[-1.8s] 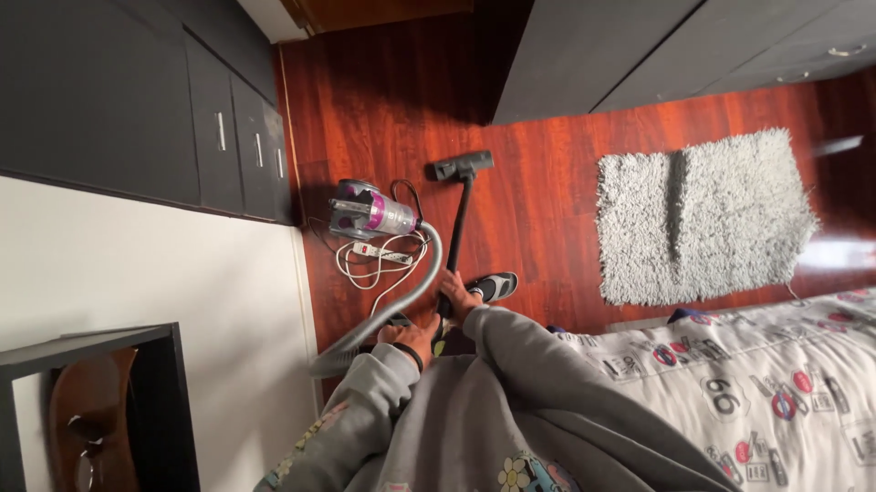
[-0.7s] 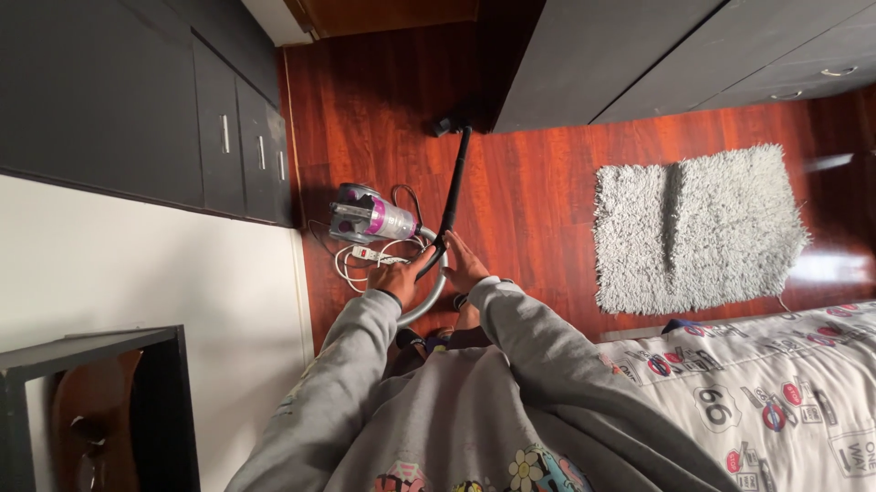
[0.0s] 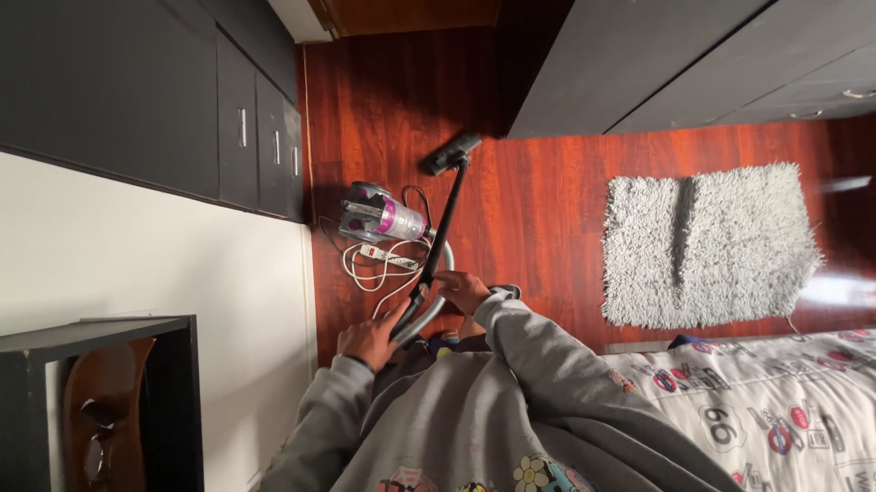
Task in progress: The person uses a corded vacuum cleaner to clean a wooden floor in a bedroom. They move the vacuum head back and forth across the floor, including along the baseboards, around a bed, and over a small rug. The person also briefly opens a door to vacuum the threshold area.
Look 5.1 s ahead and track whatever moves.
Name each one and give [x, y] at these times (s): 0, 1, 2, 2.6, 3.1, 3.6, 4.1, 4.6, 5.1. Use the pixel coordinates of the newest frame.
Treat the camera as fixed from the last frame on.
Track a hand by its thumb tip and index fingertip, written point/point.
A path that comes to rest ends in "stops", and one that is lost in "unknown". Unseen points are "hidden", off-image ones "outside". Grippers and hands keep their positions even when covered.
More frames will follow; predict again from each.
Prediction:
black vacuum wand with floor head and grey hose: [443, 230] [443, 231] [479, 197] [434, 284] [459, 242] [451, 160] [417, 122] [386, 138] [441, 182]
grey and magenta vacuum canister: [381, 216] [381, 216] [381, 216] [381, 216] [381, 216] [381, 216] [381, 216] [381, 216] [414, 214]
left hand: [394, 343]/[409, 300] [394, 337]/[412, 293] [437, 269]/[458, 228] [360, 408]/[384, 359] [418, 347]/[436, 310] [424, 243]/[434, 205] [403, 191]/[391, 154] [379, 204]/[358, 169] [462, 252]/[426, 225]
right hand: [440, 291]/[434, 274] [450, 298]/[452, 264] [474, 306]/[477, 279] [430, 331]/[426, 298] [452, 314]/[455, 278] [500, 292]/[504, 265] [419, 259]/[401, 251] [477, 283]/[468, 261] [586, 273]/[576, 262]

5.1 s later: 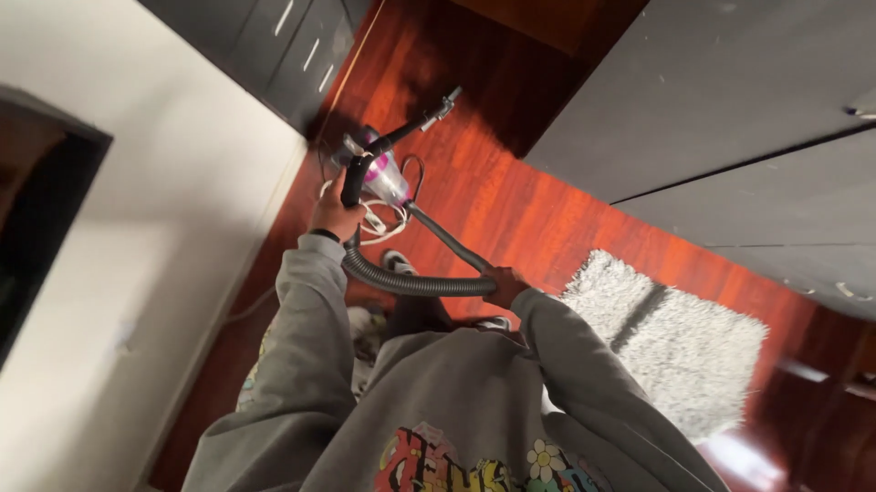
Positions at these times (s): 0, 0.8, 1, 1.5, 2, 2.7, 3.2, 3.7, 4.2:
black vacuum wand with floor head and grey hose: [387, 141] [486, 199] [520, 234] [561, 254] [636, 307] [668, 360] [524, 245] [498, 220] [639, 305]
grey and magenta vacuum canister: [379, 171] [392, 174] [421, 194] [509, 262] [560, 293] [550, 291] stops
white power strip with cord: [374, 221] [374, 221] [374, 221] [412, 237] [454, 253] [448, 249] stops
left hand: [361, 207]/[344, 167] [506, 272]/[475, 239] [555, 311]/[521, 281] [584, 319]/[557, 289] [664, 363]/[633, 336] [692, 418]/[654, 389] [535, 313]/[517, 279] [520, 295]/[496, 258] [660, 394]/[632, 353]
right hand: [485, 299]/[483, 285] [616, 341]/[602, 323] [667, 358]/[653, 338] [721, 422]/[717, 411] [830, 457]/[827, 450] [729, 412]/[717, 395] [639, 356]/[632, 344] [641, 351]/[636, 342] [680, 337]/[667, 321]

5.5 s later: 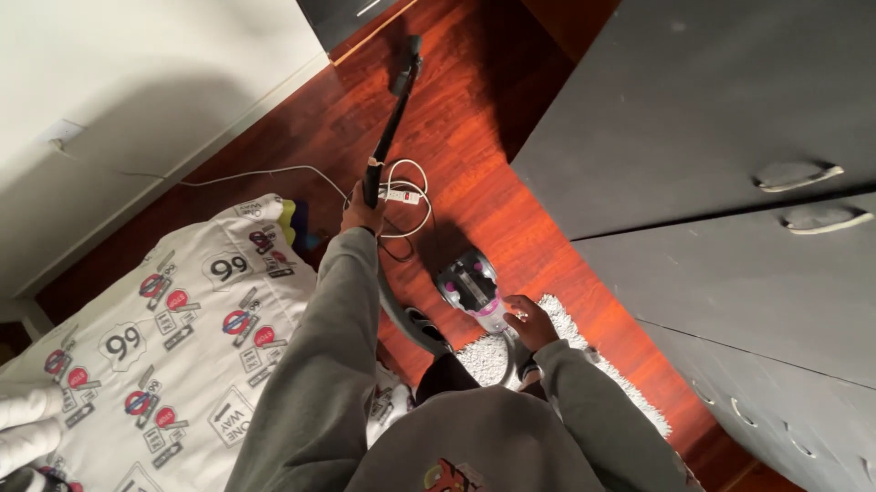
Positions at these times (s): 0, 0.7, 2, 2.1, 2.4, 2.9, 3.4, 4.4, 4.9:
black vacuum wand with floor head and grey hose: [387, 134] [488, 251] [478, 170] [478, 154] [480, 161] [466, 281] [450, 266] [433, 83] [495, 188]
left hand: [385, 199]/[364, 180] [489, 348]/[465, 318] [485, 269]/[461, 248] [489, 254]/[463, 232] [489, 260]/[467, 239] [496, 407]/[470, 388] [501, 389]/[472, 372] [490, 167]/[464, 156] [553, 313]/[527, 291]
right hand: [503, 315]/[505, 300] [593, 327]/[588, 311] [575, 259]/[566, 249] [583, 240]/[575, 228] [590, 229]/[582, 220] [501, 290]/[484, 272] [479, 327]/[461, 321] [455, 149]/[456, 141] [510, 265]/[507, 258]

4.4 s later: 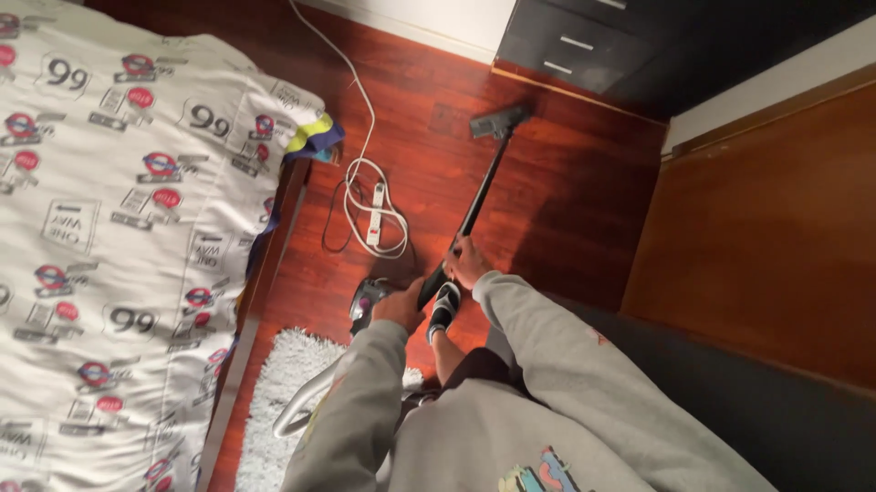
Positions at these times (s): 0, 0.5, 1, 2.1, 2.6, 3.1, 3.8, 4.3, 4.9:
black vacuum wand with floor head and grey hose: [478, 202] [416, 325] [364, 321] [331, 328] [369, 267] [337, 301] [356, 274] [349, 282] [343, 318]
left hand: [425, 313]/[424, 280] [324, 464]/[333, 423] [312, 472]/[309, 433] outside/[309, 464] [353, 415]/[345, 379] [334, 463]/[318, 430] [351, 427]/[339, 401] [344, 434]/[332, 401] [339, 456]/[327, 427]
right hand: [441, 256]/[452, 249] [359, 383]/[371, 370] [332, 385]/[345, 374] [321, 397]/[331, 402] [360, 337]/[366, 328] [327, 388]/[326, 369] [371, 359]/[357, 353] [361, 363]/[358, 353] [348, 404]/[340, 386]

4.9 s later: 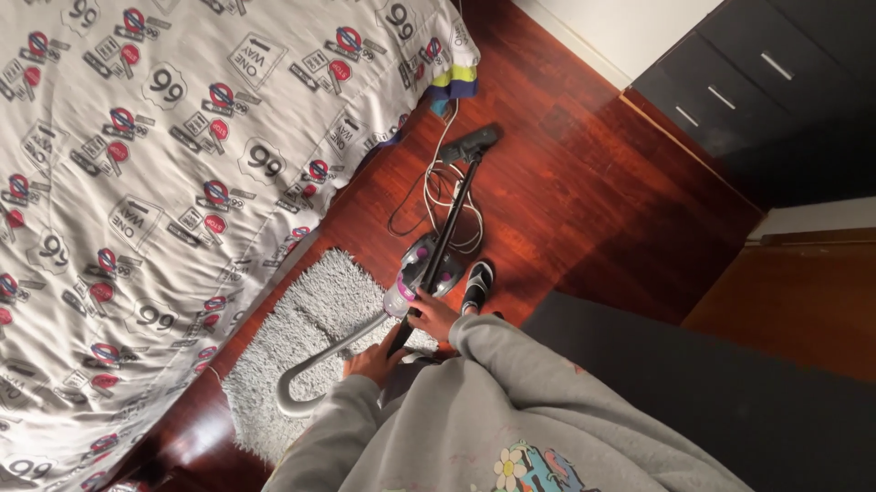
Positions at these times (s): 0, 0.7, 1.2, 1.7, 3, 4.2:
black vacuum wand with floor head and grey hose: [443, 241] [450, 244] [457, 216] [446, 222] [557, 127] [625, 152]
left hand: [405, 350]/[399, 324] [411, 346]/[403, 321] [426, 299]/[416, 278] [400, 311]/[389, 291] [529, 208]/[536, 165] [562, 201]/[591, 177]
right hand: [408, 320]/[407, 303] [435, 314]/[433, 296] [448, 308]/[449, 293] [460, 303]/[464, 287] [522, 196]/[514, 175] [565, 207]/[575, 181]

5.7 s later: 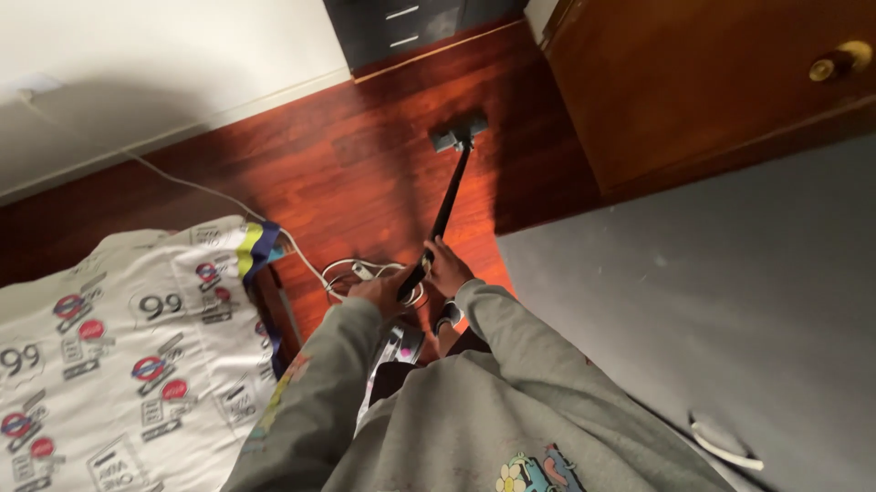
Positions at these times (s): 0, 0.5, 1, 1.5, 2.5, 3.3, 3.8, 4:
black vacuum wand with floor head and grey hose: [445, 212] [484, 149] [459, 239] [412, 328] [437, 265] [372, 351] [412, 418] [449, 470]
left hand: [411, 310]/[421, 262] [451, 218]/[457, 186] [417, 310]/[424, 275] [333, 451]/[347, 409] [386, 352]/[391, 315] [342, 458]/[339, 413] outside/[378, 480] outside
right hand: [428, 275]/[427, 242] [483, 221]/[473, 188] [436, 301]/[446, 261] [378, 393]/[370, 371] [434, 332]/[440, 300] [413, 417]/[420, 383] [442, 474]/[449, 439] outside/[477, 478]

